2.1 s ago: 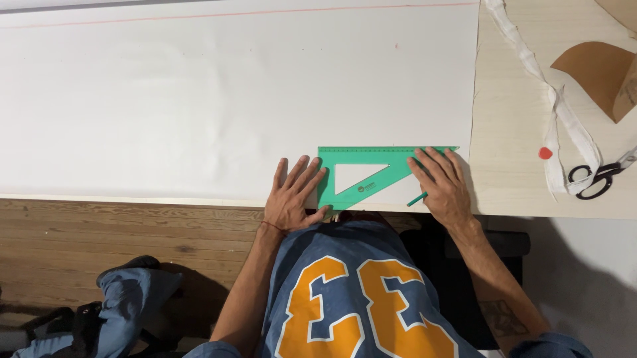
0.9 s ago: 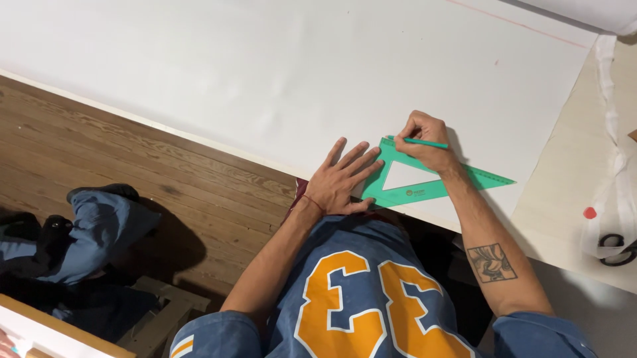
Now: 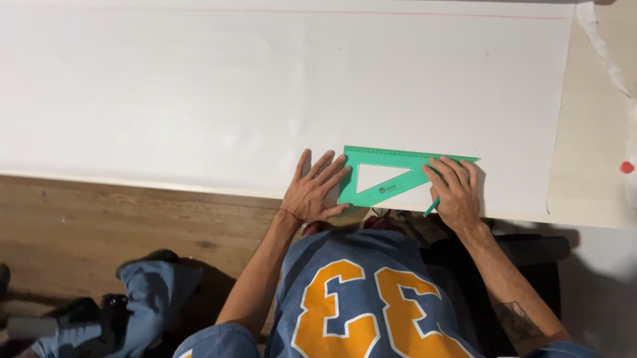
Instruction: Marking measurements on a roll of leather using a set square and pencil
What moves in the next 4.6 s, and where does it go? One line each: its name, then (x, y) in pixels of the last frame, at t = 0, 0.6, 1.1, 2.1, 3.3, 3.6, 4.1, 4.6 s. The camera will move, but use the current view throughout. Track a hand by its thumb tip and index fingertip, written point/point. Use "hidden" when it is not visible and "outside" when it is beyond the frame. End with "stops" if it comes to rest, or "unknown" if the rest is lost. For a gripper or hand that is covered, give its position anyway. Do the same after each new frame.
green set square: (392, 176) (380, 174) (380, 173) (379, 175) (369, 172) (372, 173) (360, 177) (309, 170)
green pencil: (433, 206) (430, 207) (429, 209) (434, 204) (363, 140) (365, 138) (446, 143) (353, 201)
left hand: (349, 205)/(352, 166) (342, 207)/(342, 166) (337, 204)/(341, 165) (337, 203)/(341, 164) (332, 203)/(335, 165) (333, 204)/(336, 165) (320, 209)/(323, 170) (269, 200)/(271, 162)
right hand: (438, 177)/(424, 166) (431, 179)/(416, 168) (431, 181)/(417, 167) (418, 179)/(414, 162) (338, 145)/(345, 139) (342, 140)/(348, 135) (433, 122)/(442, 117) (360, 175)/(346, 166)

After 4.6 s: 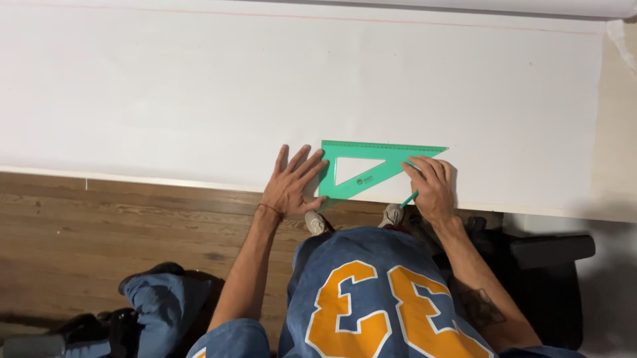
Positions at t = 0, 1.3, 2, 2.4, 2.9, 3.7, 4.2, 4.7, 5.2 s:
green set square: (367, 168) (365, 165) (360, 166) (355, 165) (353, 165) (323, 164) (289, 164) (294, 161) (294, 161)
green pencil: (410, 198) (409, 200) (355, 137) (345, 135) (345, 134) (375, 166) (336, 186) (340, 181) (342, 181)
left hand: (328, 198)/(331, 160) (332, 194)/(328, 157) (328, 195)/(324, 157) (325, 195)/(320, 158) (324, 194)/(320, 157) (290, 197)/(287, 159) (257, 196)/(253, 157) (260, 189)/(257, 155) (259, 186)/(256, 153)
right hand: (416, 173)/(403, 164) (413, 173)/(401, 162) (332, 138)/(337, 131) (319, 140)/(327, 135) (319, 139)/(326, 134) (370, 144)/(361, 145) (347, 160)/(332, 152) (352, 158)/(338, 149) (353, 159)/(339, 150)

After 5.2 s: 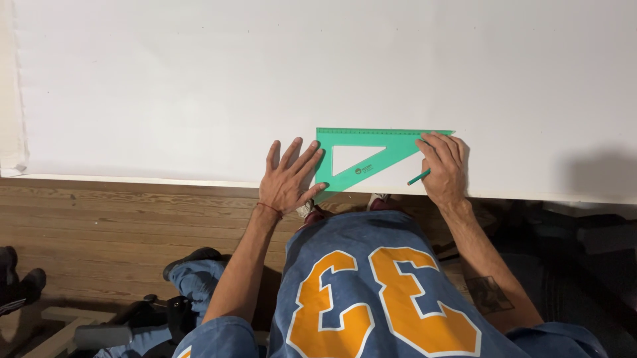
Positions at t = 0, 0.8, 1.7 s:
green pencil: (420, 176) (354, 118) (350, 119)
right hand: (432, 151)/(417, 141) (327, 128)/(331, 120) (323, 127)/(328, 123)

